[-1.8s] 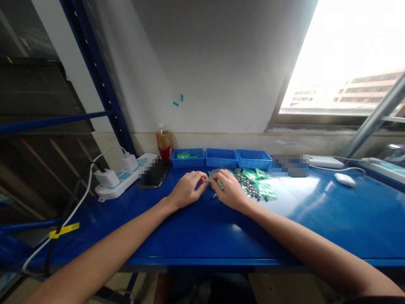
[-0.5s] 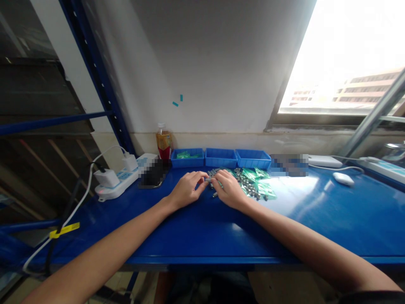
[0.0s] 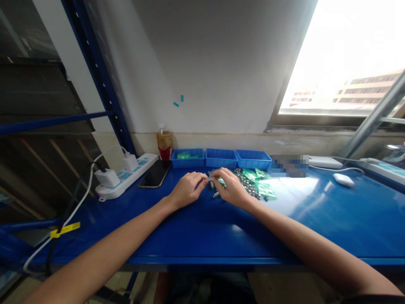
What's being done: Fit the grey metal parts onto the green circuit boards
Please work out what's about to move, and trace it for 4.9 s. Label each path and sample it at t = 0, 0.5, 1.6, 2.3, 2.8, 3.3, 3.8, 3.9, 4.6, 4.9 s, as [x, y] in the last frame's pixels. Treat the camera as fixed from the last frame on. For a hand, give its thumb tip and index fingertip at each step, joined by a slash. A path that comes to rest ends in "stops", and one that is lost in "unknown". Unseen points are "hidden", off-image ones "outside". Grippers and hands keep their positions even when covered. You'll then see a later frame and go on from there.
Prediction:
small grey metal part: [209, 179] [210, 181] [211, 184] [211, 184] [224, 156] hidden hidden hidden hidden hidden
small grey metal part: hidden [204, 175] [204, 175] [204, 175] [204, 175] [206, 176] [213, 177] [215, 179] [215, 185] [216, 182]
left hand: [208, 182]/[208, 182] [207, 185]/[210, 182] [208, 187]/[210, 186] [208, 188]/[210, 187] [204, 180]/[202, 173] [204, 176]/[203, 177] [210, 179]/[210, 178] [211, 180]/[211, 179] [213, 189]/[214, 189] [213, 185]/[213, 186]
right hand: [214, 180]/[211, 179] [215, 180]/[214, 182] [212, 179]/[218, 189] [213, 179]/[218, 189] [224, 157]/[226, 159] [228, 158]/[230, 156] [216, 184]/[214, 176] [217, 183]/[215, 179] [217, 181]/[220, 190] [217, 183]/[214, 179]

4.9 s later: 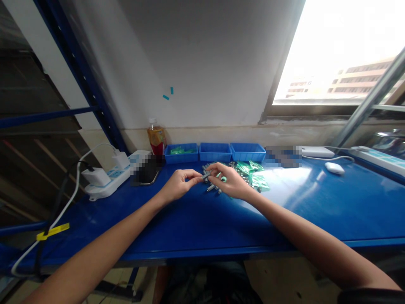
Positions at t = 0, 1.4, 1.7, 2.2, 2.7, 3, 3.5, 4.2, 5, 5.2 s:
right hand: [209, 178]/[206, 174] [210, 179]/[208, 182] [209, 178]/[211, 185] [208, 178]/[210, 186] [209, 178]/[207, 179] [208, 177]/[207, 180] [209, 177]/[212, 187] [208, 173]/[210, 189] [208, 179]/[206, 180] [209, 178]/[208, 184]

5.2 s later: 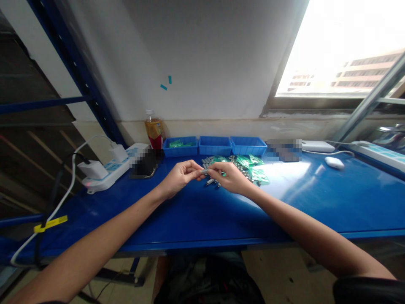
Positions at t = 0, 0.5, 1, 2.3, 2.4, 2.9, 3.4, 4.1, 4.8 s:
small grey metal part: [206, 171] [207, 169] [216, 148] hidden hidden hidden hidden hidden hidden
small grey metal part: hidden hidden hidden [207, 181] [207, 178] [205, 170] [205, 169] [206, 171] [207, 175]
right hand: [208, 172]/[208, 178] [209, 162]/[209, 178] [219, 150]/[218, 151] [209, 182]/[209, 181] [209, 179]/[209, 178] [209, 169]/[207, 171] [208, 170]/[206, 168] [209, 167]/[211, 176] [209, 168]/[214, 182]

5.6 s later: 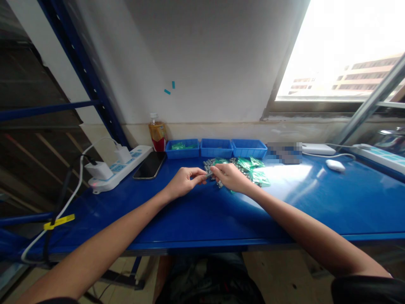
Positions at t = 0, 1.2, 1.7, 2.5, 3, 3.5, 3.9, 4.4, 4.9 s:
small grey metal part: [209, 174] [217, 156] hidden hidden hidden hidden hidden hidden hidden
left hand: [208, 178]/[209, 179] [208, 177]/[209, 176] [206, 175]/[207, 171] [221, 165]/[218, 161] [219, 170]/[218, 167] stops
right hand: [212, 168]/[217, 180] [218, 155]/[219, 157] [224, 152]/[223, 147] [223, 169]/[221, 166] [222, 172]/[220, 168] [223, 170]/[221, 166] [222, 171]/[220, 172] [222, 171]/[221, 170] [222, 173]/[218, 174]

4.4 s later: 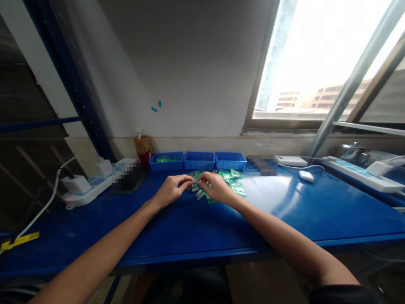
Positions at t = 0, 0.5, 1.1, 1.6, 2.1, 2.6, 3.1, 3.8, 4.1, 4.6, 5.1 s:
small grey metal part: [195, 182] [194, 183] [194, 184] [196, 183] [196, 181] [195, 181] [194, 183] [195, 184] [194, 181] [204, 159] [206, 160]
left hand: [193, 183]/[195, 183] [193, 183]/[195, 182] [193, 186]/[196, 183] [194, 184]/[197, 186] [196, 188]/[196, 180] [196, 187]/[197, 181] [193, 182]/[194, 189] [193, 183]/[194, 186] [194, 183]/[195, 183] [195, 192]/[195, 187] [195, 191]/[194, 186]
right hand: [199, 183]/[197, 182] [199, 185]/[195, 186] [197, 187]/[197, 188] [198, 186]/[196, 185] [198, 184]/[198, 185] [197, 184]/[198, 185] [196, 186]/[195, 185] [196, 185]/[196, 185] [196, 184]/[197, 186] [206, 161]/[207, 161] [209, 161]/[209, 160]

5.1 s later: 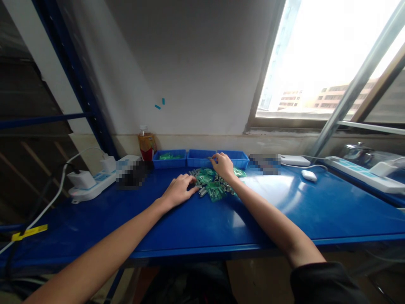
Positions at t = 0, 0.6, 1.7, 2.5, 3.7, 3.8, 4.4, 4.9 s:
small grey metal part: hidden [198, 186] [195, 176] [197, 177] [197, 178] [196, 178] [196, 177] [213, 159]
left hand: [199, 188]/[197, 184] [196, 186]/[196, 187] [195, 179]/[195, 178] [196, 179]/[196, 179] [195, 177]/[194, 185] [194, 177]/[196, 180] [193, 176]/[194, 183] [200, 193]/[201, 188]
right hand: [212, 159]/[212, 158] [213, 160]/[215, 158] [198, 176]/[198, 181] [198, 177]/[200, 182] [198, 181]/[197, 179] [198, 179]/[198, 181] [196, 181]/[196, 176] [215, 159]/[216, 159]

